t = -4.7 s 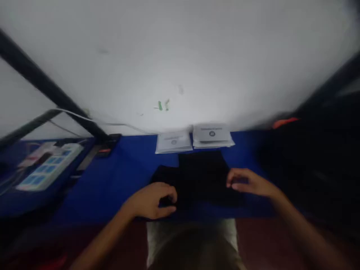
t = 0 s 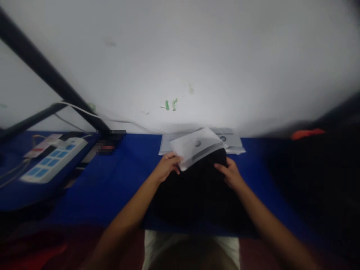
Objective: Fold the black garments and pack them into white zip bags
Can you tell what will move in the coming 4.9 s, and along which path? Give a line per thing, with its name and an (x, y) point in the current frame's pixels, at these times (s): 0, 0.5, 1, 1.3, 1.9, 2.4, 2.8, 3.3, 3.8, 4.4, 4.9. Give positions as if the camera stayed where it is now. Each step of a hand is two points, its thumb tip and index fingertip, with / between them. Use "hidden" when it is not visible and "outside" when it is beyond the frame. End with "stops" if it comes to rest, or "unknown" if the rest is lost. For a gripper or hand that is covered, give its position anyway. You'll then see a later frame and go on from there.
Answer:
white ROCKBROS zip bag: (197, 147) (178, 141) stops
black garment: (204, 176) (201, 189) (201, 189) (200, 192) (203, 200) (197, 191) (196, 198) (202, 196) (201, 186) (202, 189) (202, 195)
left hand: (184, 158)/(183, 159) (165, 145)/(163, 146) (190, 156)/(187, 151) (198, 173)/(195, 171) (230, 204)/(223, 183) (168, 174)/(173, 159) (153, 186)/(156, 187) (187, 180)/(191, 179) (183, 163)/(182, 164) (188, 182)/(185, 174) (182, 190)/(180, 187)
right hand: (214, 164)/(213, 159) (212, 181)/(208, 173) (212, 182)/(206, 172) (218, 176)/(210, 168) (221, 179)/(220, 171) (230, 184)/(227, 171) (234, 188)/(230, 176) (241, 199)/(228, 182) (229, 170)/(230, 172) (221, 171)/(221, 168) (237, 185)/(237, 184)

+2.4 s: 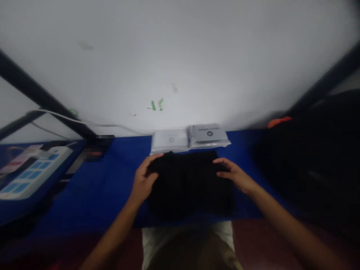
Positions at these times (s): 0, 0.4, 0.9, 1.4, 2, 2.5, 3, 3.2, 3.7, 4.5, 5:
white ROCKBROS zip bag: (209, 135) (209, 135) (209, 135) (209, 135) (209, 135) (209, 135) (209, 135) (209, 135) (211, 133) (197, 199) (177, 184)
black garment: (188, 184) (188, 191) (194, 189) (193, 180) (194, 182) (193, 188) (197, 186) (197, 186) (197, 186) hidden hidden
left hand: (158, 171)/(162, 156) (145, 185)/(148, 185) (179, 175)/(182, 174) (175, 160)/(174, 161) (180, 177)/(177, 170) (173, 185)/(172, 182) (194, 194)/(195, 186) (196, 194)/(195, 175) (196, 197)/(197, 176) (190, 166)/(186, 173) (174, 155)/(170, 164)
right hand: (218, 174)/(215, 162) (222, 177)/(218, 167) (229, 186)/(217, 173) (217, 161)/(218, 163) (210, 163)/(210, 161) (224, 173)/(224, 173) (214, 159)/(211, 157) (211, 148)/(208, 147) (216, 138)/(217, 139) (195, 164)/(198, 171) (200, 176)/(205, 185)

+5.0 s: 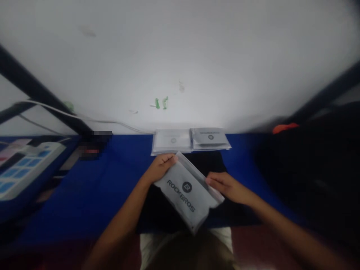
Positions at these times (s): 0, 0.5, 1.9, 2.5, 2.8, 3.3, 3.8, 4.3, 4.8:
white ROCKBROS zip bag: (187, 192) (185, 190) (194, 150) (170, 139) (175, 139) stops
black garment: hidden hidden (207, 182) (207, 199) (204, 198) (203, 195) (207, 199) (195, 194) (200, 197)
left hand: (179, 158)/(174, 166) (174, 156)/(172, 164) (168, 147)/(170, 152) (159, 142)/(156, 145) (168, 142)/(160, 136) (195, 171)/(191, 170) (216, 183)/(217, 180) (145, 196)/(150, 181) (183, 193)/(189, 183)
right hand: (206, 181)/(211, 190) (213, 177)/(207, 174) (217, 160)/(216, 156) (215, 182)/(210, 172) (217, 185)/(212, 173) (219, 173)/(215, 168) (225, 170)/(218, 171) (229, 177)/(227, 167) (231, 193)/(221, 176)

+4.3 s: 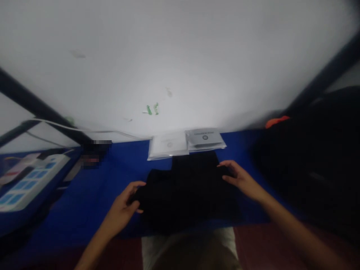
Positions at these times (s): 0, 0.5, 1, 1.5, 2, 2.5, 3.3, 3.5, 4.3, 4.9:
white ROCKBROS zip bag: (205, 139) (205, 139) (205, 139) (205, 139) (205, 139) (205, 139) (198, 153) (194, 158) (174, 177) (184, 183)
black garment: (186, 195) (191, 197) (190, 185) (190, 193) (188, 192) (188, 192) (188, 192) hidden hidden hidden
left hand: (139, 200)/(144, 185) (176, 195)/(182, 184) (173, 163)/(170, 162) (172, 185)/(170, 182) (183, 216)/(183, 206) (189, 201)/(189, 174) (170, 158)/(175, 158) (173, 149)/(178, 155) (167, 156)/(165, 165) (176, 160)/(176, 168)
right hand: (223, 175)/(221, 166) (226, 192)/(216, 175) (214, 156)/(213, 155) (217, 177)/(215, 175) (213, 176)/(210, 174) (203, 149)/(202, 149) (217, 149)/(213, 147) unknown

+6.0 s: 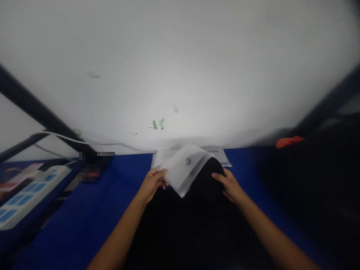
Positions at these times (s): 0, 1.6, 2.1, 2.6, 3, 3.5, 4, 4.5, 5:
white ROCKBROS zip bag: (185, 167) (170, 161) stops
black garment: (202, 195) (198, 213) (200, 225) (203, 230) (189, 224) (198, 225) (196, 215) (197, 221) (197, 223)
left hand: (170, 172)/(169, 174) (188, 181)/(189, 175) (209, 209)/(203, 190) (201, 205)/(202, 203) (136, 223)/(137, 221) (178, 232)/(189, 216) (179, 183)/(175, 187) (178, 214)/(175, 204) outside/(178, 258)
right hand: (209, 174)/(207, 171) (215, 210)/(205, 202) (221, 192)/(218, 188) (220, 202)/(214, 191) (231, 202)/(224, 186) (237, 229)/(222, 204) (224, 178)/(223, 179) (223, 204)/(220, 195) (238, 230)/(236, 230)

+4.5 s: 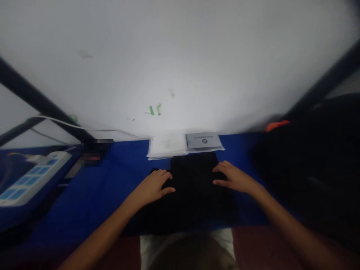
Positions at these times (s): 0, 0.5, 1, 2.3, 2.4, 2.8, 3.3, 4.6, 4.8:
white ROCKBROS zip bag: (204, 142) (204, 142) (204, 142) (211, 207) (206, 205) (178, 179) (187, 187) (187, 149) (181, 146)
black garment: hidden hidden hidden hidden hidden hidden hidden (198, 181) (195, 175)
left hand: (175, 188)/(172, 181) (173, 231)/(175, 218) (190, 189)/(192, 170) (192, 174)/(188, 181) (189, 172)/(186, 179) (167, 153)/(164, 159) (174, 158)/(172, 164) (174, 158)/(175, 156) (169, 154)/(167, 151)
right hand: (214, 180)/(212, 173) (226, 197)/(224, 199) (221, 146)/(221, 146) (193, 168)/(194, 177) (192, 168)/(195, 176) (203, 169)/(209, 177) (202, 171)/(196, 169) (204, 156)/(203, 153) (203, 158)/(202, 155)

